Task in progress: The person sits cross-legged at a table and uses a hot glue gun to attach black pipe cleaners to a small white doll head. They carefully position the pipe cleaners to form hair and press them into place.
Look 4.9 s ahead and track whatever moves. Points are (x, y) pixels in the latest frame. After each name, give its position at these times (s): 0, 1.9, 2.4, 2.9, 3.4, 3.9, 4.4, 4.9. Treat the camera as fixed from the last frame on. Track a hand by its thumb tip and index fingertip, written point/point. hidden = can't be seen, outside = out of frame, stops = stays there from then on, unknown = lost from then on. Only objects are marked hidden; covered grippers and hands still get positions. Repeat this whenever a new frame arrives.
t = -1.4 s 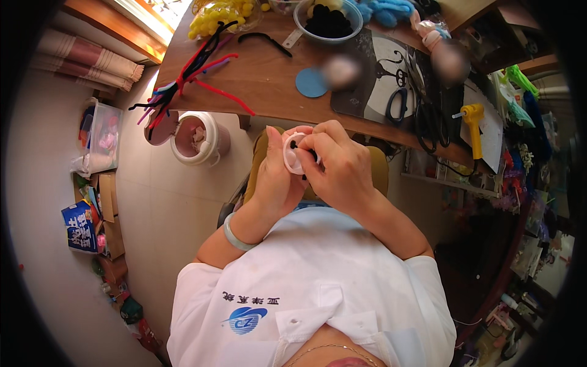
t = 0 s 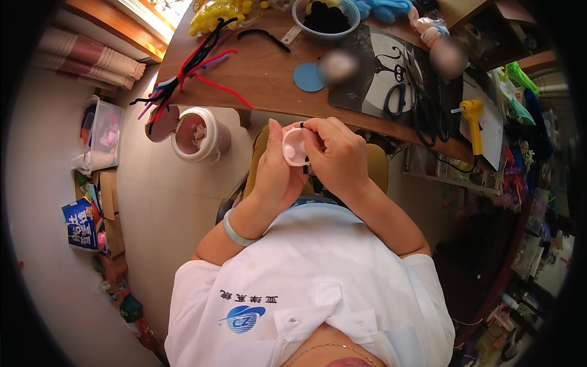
pale pink doll face shell: (294, 148) (296, 146) (291, 149) (289, 148) (289, 149) (292, 146) (300, 154) (295, 160)
short black pipe cleaner: (305, 147) (307, 155) (294, 137) (306, 145) (305, 145) (310, 143) (307, 186) hidden
left hand: (269, 121)/(308, 124) (267, 124)/(303, 122) (261, 123)/(300, 126) (262, 127)/(299, 125) (264, 128)/(299, 125) (270, 131)/(299, 124) (304, 159)/(293, 128) (305, 172)/(286, 144)
right hand: (307, 134)/(308, 130) (309, 136)/(309, 132) (300, 141)/(304, 141) (298, 139)/(304, 140) (296, 138)/(302, 141) (297, 135)/(304, 136) (306, 144)/(303, 141) (305, 157)/(301, 154)

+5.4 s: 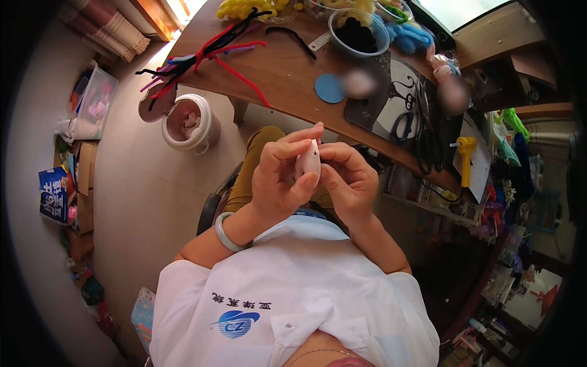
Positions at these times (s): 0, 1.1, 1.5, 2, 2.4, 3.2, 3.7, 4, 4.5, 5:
pale pink doll face shell: (308, 162) (318, 160) (311, 160) (313, 165) (293, 163) (297, 167) (298, 174) (295, 160) (299, 163) (306, 155)
short black pipe cleaner: hidden (327, 154) (322, 142) (316, 128) (309, 160) (307, 173) (301, 170) (312, 165) (306, 161) (300, 154)
left hand: (315, 182)/(307, 146) (327, 176)/(317, 142) (323, 169)/(312, 125) (307, 146)/(315, 144) (283, 140)/(310, 164) (299, 176)/(303, 155) (300, 176)/(309, 166) (295, 163)/(299, 153) (300, 161)/(301, 154) (297, 154)/(303, 144)
right hand: (321, 164)/(318, 157) (325, 158)/(323, 150) (329, 151)/(327, 149) (350, 133)/(337, 125) (320, 163)/(313, 148) (320, 173)/(322, 162) (308, 171)/(310, 169) (311, 164)/(313, 160) (310, 158)/(308, 157) (308, 160)/(305, 153)

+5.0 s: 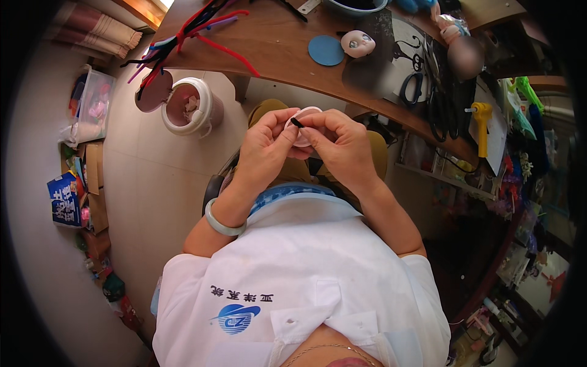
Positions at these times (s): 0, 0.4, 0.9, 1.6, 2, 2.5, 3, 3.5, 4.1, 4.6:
pale pink doll face shell: (305, 125) (300, 127) (300, 126) (300, 129) (307, 127) (304, 125) (305, 123) (304, 133) (303, 141) (311, 144)
short black pipe cleaner: (298, 124) (298, 125) (300, 124) (317, 131) (304, 127) (309, 157) (315, 129) (314, 134) (315, 135) (315, 141)
left hand: (295, 124)/(302, 113) (292, 125)/(296, 116) (291, 124)/(296, 116) (295, 127)/(298, 118) (299, 134)/(298, 118) (299, 139)/(289, 113) (300, 122)/(308, 108) (310, 134)/(322, 122) (309, 142)/(322, 120) (305, 137)/(316, 119)
right hand: (307, 130)/(303, 123) (306, 129)/(307, 129) (310, 129)/(311, 129) (306, 123)/(310, 126) (309, 127)/(309, 127) (309, 134)/(308, 127) (316, 118)/(314, 115) (314, 122)/(314, 117) (314, 118)/(317, 117) (320, 129)/(320, 124)

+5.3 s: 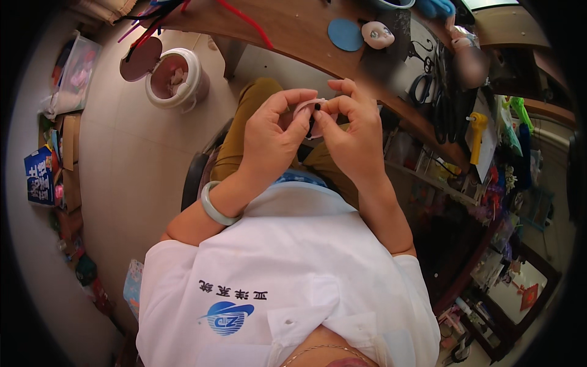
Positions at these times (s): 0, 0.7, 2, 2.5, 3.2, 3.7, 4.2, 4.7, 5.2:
pale pink doll face shell: (309, 116) (320, 113) (305, 105) (309, 127) (303, 132) (303, 132) (306, 139) (305, 142) (303, 143)
short black pipe cleaner: (313, 120) (315, 136) (300, 127) (310, 127) (300, 137) (301, 139) (311, 137) stops
left hand: (307, 110)/(312, 96) (313, 129)/(307, 126) (298, 118)/(288, 113) (303, 117)/(307, 105) (292, 108)/(301, 101) (294, 108)/(294, 102) (305, 117)/(306, 102) (305, 128)/(307, 122) (306, 128)/(309, 124)
right hand: (321, 116)/(324, 116) (317, 126)/(319, 119) (307, 117)/(304, 109) (320, 117)/(315, 112) (313, 126)/(316, 127) (316, 128)/(320, 130) (322, 121)/(325, 120) (322, 128)/(325, 127) (319, 126)/(322, 126)

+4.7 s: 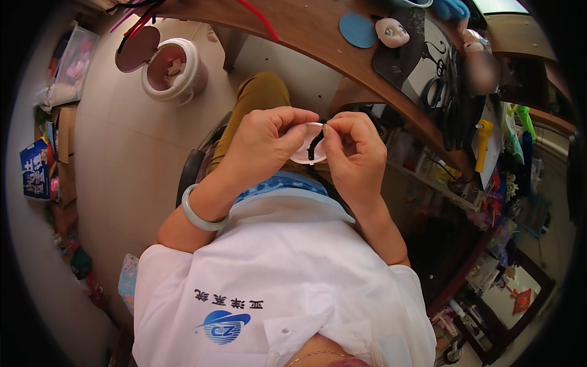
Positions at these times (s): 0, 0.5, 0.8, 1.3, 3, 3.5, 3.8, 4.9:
pale pink doll face shell: (309, 144) (307, 145) (300, 144) (303, 134) (306, 117) (315, 134) (318, 130) (321, 129)
short black pipe cleaner: (315, 143) (314, 142) (309, 141) (306, 137) (313, 123) (314, 135) (322, 139) (321, 135)
left hand: (310, 130)/(312, 121) (311, 129)/(314, 124) (303, 130)/(310, 113) (306, 120)/(306, 110) (304, 121)/(304, 74) (312, 136)/(319, 96) (311, 132)/(317, 110) (306, 121)/(311, 112)
right hand: (328, 130)/(331, 129) (325, 127)/(329, 128) (319, 128)/(322, 127) (317, 127)/(321, 126) (317, 120)/(317, 113) (318, 128)/(321, 125) (324, 124)/(326, 117) (323, 128)/(324, 120)

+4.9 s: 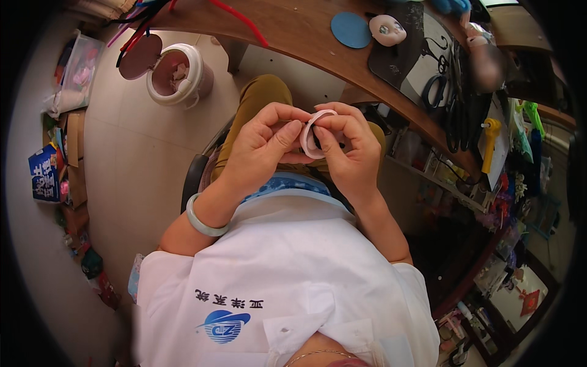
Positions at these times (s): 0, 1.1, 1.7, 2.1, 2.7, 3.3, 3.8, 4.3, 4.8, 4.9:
pale pink doll face shell: (316, 134) (314, 133) (314, 133) (317, 135) (321, 140) (311, 148) (322, 122) (317, 128) (324, 137) (327, 145)
short black pipe cleaner: (316, 139) (307, 128) (303, 124) (307, 127) (305, 138) hidden hidden (305, 112) (300, 130) (329, 138)
left hand: (300, 126)/(306, 117) (292, 127)/(297, 118) (295, 122)/(292, 116) (297, 128)/(296, 121) (305, 152)/(306, 131) (303, 125)/(299, 122) (305, 108)/(298, 105) (303, 104)/(297, 107) (314, 138)/(314, 125) (311, 152)/(315, 144)
right hand: (319, 132)/(319, 125) (318, 134)/(314, 124) (313, 133)/(313, 122) (314, 133)/(314, 127) (318, 141)/(317, 136) (313, 137)/(302, 135) (331, 131)/(319, 117) (319, 133)/(312, 130) (322, 148)/(325, 127) (328, 157)/(341, 120)

